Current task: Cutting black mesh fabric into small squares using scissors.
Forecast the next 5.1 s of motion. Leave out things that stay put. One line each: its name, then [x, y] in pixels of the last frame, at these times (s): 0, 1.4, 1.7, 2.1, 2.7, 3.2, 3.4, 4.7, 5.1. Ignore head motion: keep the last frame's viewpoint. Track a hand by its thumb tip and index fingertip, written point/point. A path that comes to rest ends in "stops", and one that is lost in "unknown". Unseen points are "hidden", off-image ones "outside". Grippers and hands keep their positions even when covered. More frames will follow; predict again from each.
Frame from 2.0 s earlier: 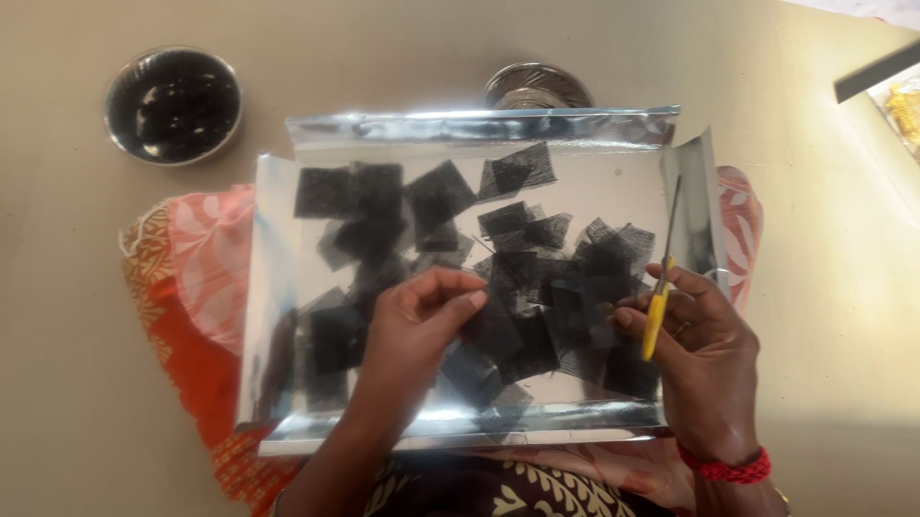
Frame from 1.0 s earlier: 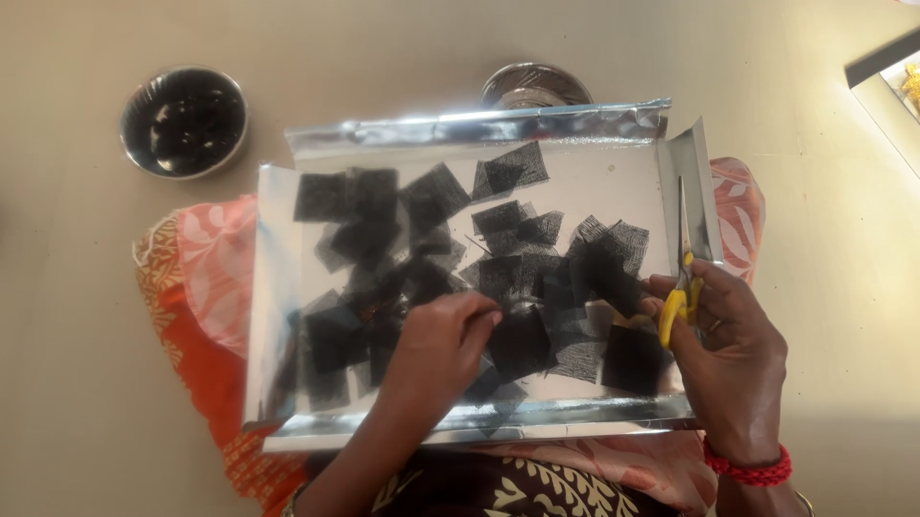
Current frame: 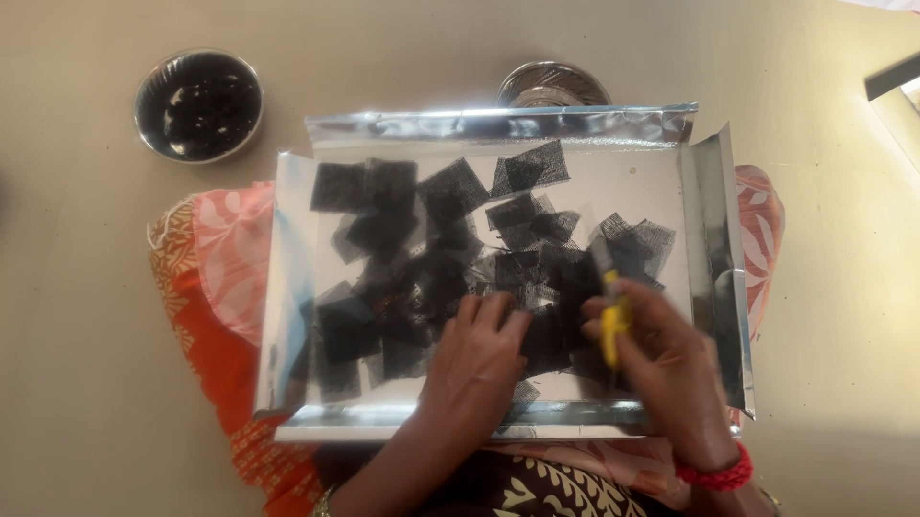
yellow-handled scissors: [609, 294] [658, 289] [660, 274] [651, 282] [622, 293] [581, 299] [601, 289] [655, 279] [647, 282]
left hand: [517, 359]/[519, 318] [508, 305]/[526, 326] [451, 297]/[432, 252] [514, 347]/[505, 319] [525, 323]/[525, 337] [531, 322]/[532, 325] [502, 326]/[500, 319] [572, 363]/[580, 294] [566, 358]/[573, 317]
right hand: [614, 327]/[614, 284] [632, 324]/[640, 273] [634, 305]/[650, 257] [634, 313]/[645, 267] [603, 334]/[609, 276] [560, 348]/[565, 293] [582, 331]/[591, 282] [629, 315]/[641, 275] [620, 319]/[631, 276]

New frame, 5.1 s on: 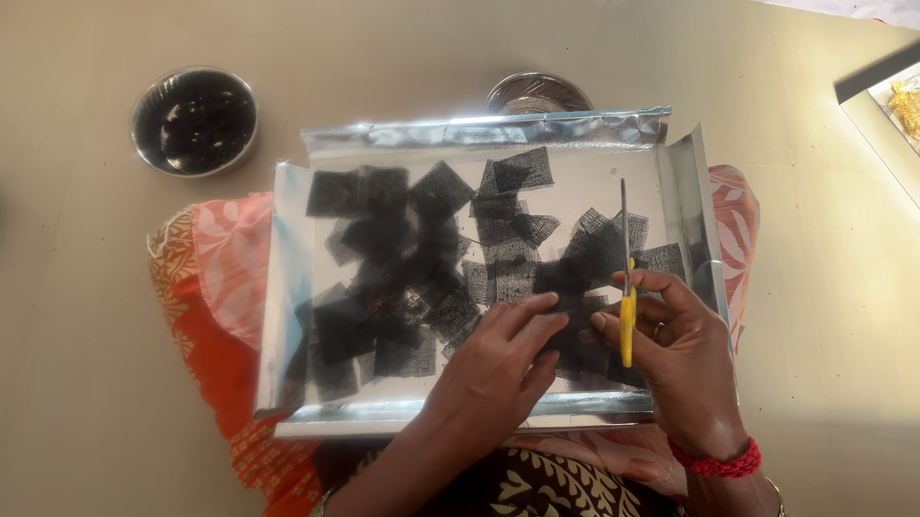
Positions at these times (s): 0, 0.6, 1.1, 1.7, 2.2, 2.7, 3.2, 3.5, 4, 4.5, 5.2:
yellow-handled scissors: [628, 284] [617, 298] [618, 300] [604, 292] [652, 298] [681, 280] [662, 285] [655, 286] [659, 282] [654, 283] [646, 281]
left hand: [552, 360]/[558, 320] [572, 348]/[562, 321] [531, 321]/[548, 326] [534, 326]/[540, 333] [509, 359]/[506, 318] [501, 318]/[517, 326] [453, 302]/[441, 265] [515, 372]/[515, 334] [491, 304]/[498, 310] [481, 306]/[495, 319] [468, 382]/[467, 329]
right hand: [603, 320]/[613, 279] [593, 336]/[599, 284] [597, 338]/[605, 287] [581, 336]/[595, 285] [659, 337]/[668, 289] [678, 321]/[692, 263] [650, 323]/[663, 273] [653, 326]/[662, 274] [660, 323]/[667, 270] [657, 324]/[663, 269] [648, 322]/[654, 270]

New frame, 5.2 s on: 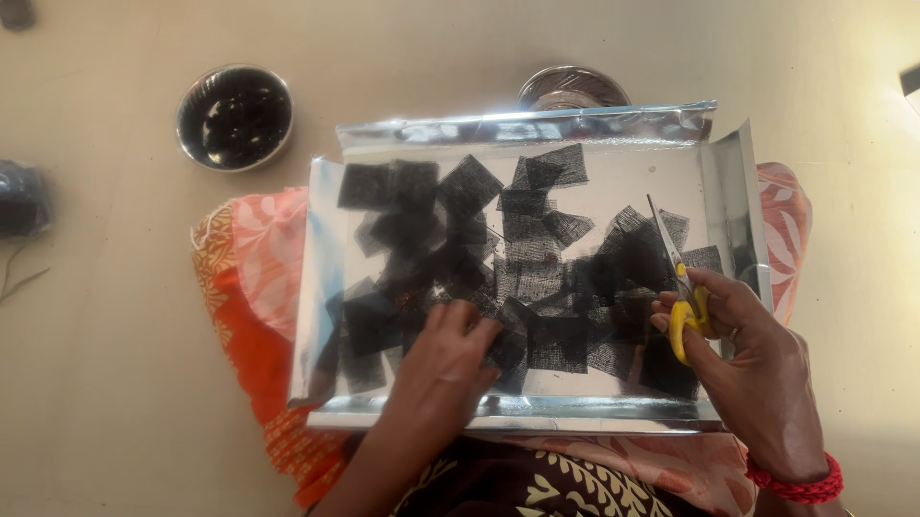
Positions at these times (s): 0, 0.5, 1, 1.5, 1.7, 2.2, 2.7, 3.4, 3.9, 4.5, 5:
yellow-handled scissors: [681, 281] [677, 283] [619, 310] [696, 266] [689, 269] [673, 272] [678, 271] [668, 284] [662, 281] [645, 286] [697, 257]
left hand: [494, 380]/[494, 327] [508, 332]/[514, 337] [560, 368]/[568, 374] [395, 332]/[368, 273] [386, 335]/[371, 288] [445, 328]/[448, 310] [470, 356]/[455, 320] [402, 214]/[392, 187] [517, 338]/[516, 319] [469, 191]/[468, 172] [511, 231]/[510, 238]
right hand: [683, 324]/[690, 270] [682, 328]/[685, 273] [620, 349]/[618, 295] [694, 306]/[710, 255] [688, 307]/[699, 257] [677, 309]/[685, 262] [677, 305]/[689, 264] [672, 316]/[680, 276] [664, 316]/[672, 271] [643, 322]/[659, 274] [674, 292]/[682, 247]

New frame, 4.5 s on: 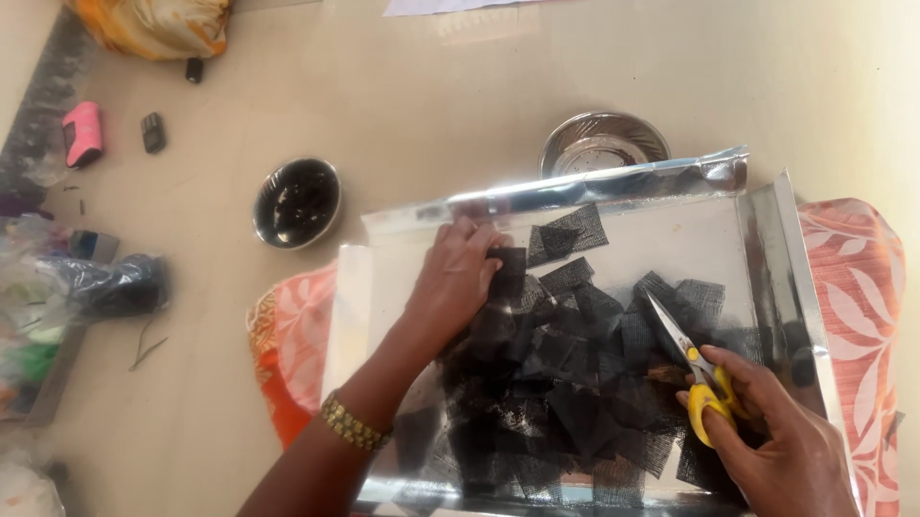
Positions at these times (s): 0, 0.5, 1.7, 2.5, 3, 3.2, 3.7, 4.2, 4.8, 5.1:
yellow-handled scissors: [696, 365] [745, 343] [650, 355] [741, 332] [639, 467] [620, 468] [623, 454] [611, 432] [609, 427] [620, 429]
black mesh strip: hidden hidden [605, 395] [600, 360] [571, 321] [569, 326] [577, 332] [582, 358] [587, 361] [579, 382]
left hand: [500, 265]/[499, 245] [512, 330]/[515, 333] [603, 408]/[600, 392] [525, 350]/[541, 347] [501, 316]/[514, 311] [508, 322]/[521, 313] [517, 330]/[530, 323] [532, 347]/[539, 340] [532, 354]/[541, 346] [547, 360]/[550, 356]
right hand: [695, 407]/[712, 351] [717, 384]/[729, 330] [627, 397]/[638, 335] [704, 362]/[730, 302] outside/[603, 467] [638, 516]/[583, 464] [627, 501]/[591, 441] [608, 478]/[585, 420] [607, 478]/[593, 426] [614, 474]/[593, 419]

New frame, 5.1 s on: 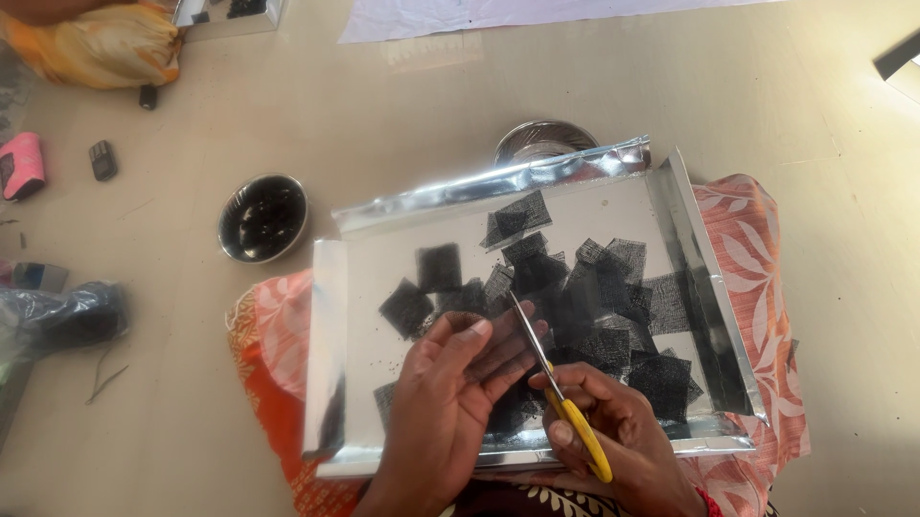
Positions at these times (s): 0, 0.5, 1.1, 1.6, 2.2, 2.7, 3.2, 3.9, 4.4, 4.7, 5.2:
yellow-handled scissors: [555, 388] [565, 384] [642, 337] [629, 350] [633, 353] [647, 329] [653, 315] [679, 300] [673, 302] [653, 310] [632, 402]
black mesh strip: hidden hidden hidden [451, 299] [451, 297] [511, 310] [568, 333] [584, 344] [589, 331] [573, 315] [531, 324]
left hand: [476, 323]/[481, 322] [494, 328]/[499, 331] [503, 335]/[499, 319] [434, 270]/[413, 253] [436, 267]/[421, 248] [483, 313]/[482, 291] [537, 352]/[540, 325] [535, 374]/[542, 364] [562, 365]/[572, 355] [522, 343]/[530, 339] [470, 306]/[479, 299]
right hand: [551, 425]/[534, 385] [561, 422]/[554, 386] [626, 359]/[628, 335] [609, 392]/[644, 304] [603, 395]/[631, 306] [616, 366]/[628, 299] [608, 354]/[627, 288] [635, 329]/[653, 280] [622, 325]/[646, 282] [607, 336]/[626, 295] [616, 455]/[596, 402]

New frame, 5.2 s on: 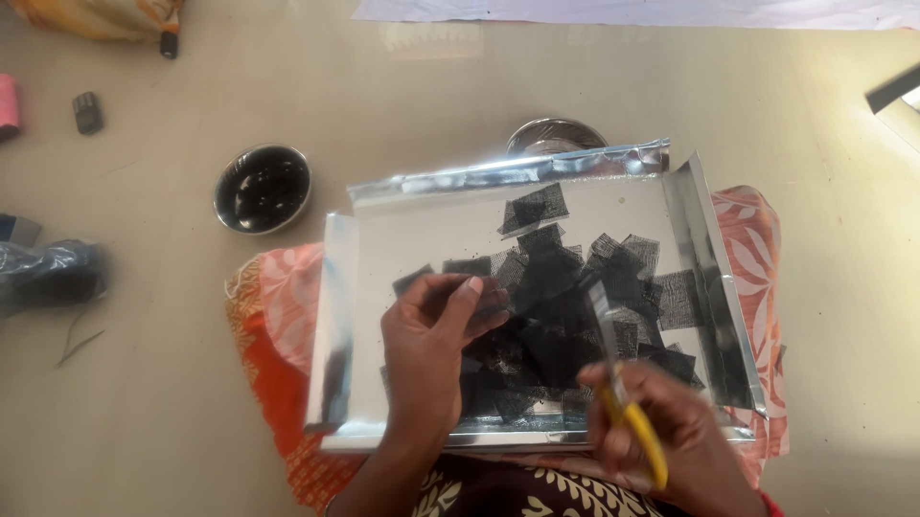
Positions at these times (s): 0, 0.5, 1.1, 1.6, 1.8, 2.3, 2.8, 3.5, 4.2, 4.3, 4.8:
yellow-handled scissors: [620, 391] [568, 411] [561, 391] [558, 392] [554, 392] [560, 392] [552, 392] [550, 384] [551, 377] [548, 377] [569, 365]
black mesh strip: [529, 309] [526, 303] [533, 318] [530, 321] [524, 323] [520, 321] [521, 315] [517, 318] [524, 322] [524, 322] [533, 342]
left hand: [471, 287]/[479, 282] [469, 282]/[479, 280] [493, 296]/[491, 300] [491, 294]/[492, 300] [487, 293]/[488, 298] [496, 310]/[490, 305] [489, 317]/[506, 281] [495, 329]/[512, 283] [502, 336]/[486, 262] [502, 340]/[486, 266] [524, 349]/[509, 278]
right hand: [602, 441]/[583, 391] [567, 457]/[554, 415] [551, 428]/[537, 389] [548, 431]/[535, 395] [545, 434]/[531, 395] [560, 417]/[532, 393] [545, 433]/[535, 395] [546, 428]/[531, 389] [542, 419]/[528, 384] [542, 419]/[528, 386] [558, 400]/[543, 374]

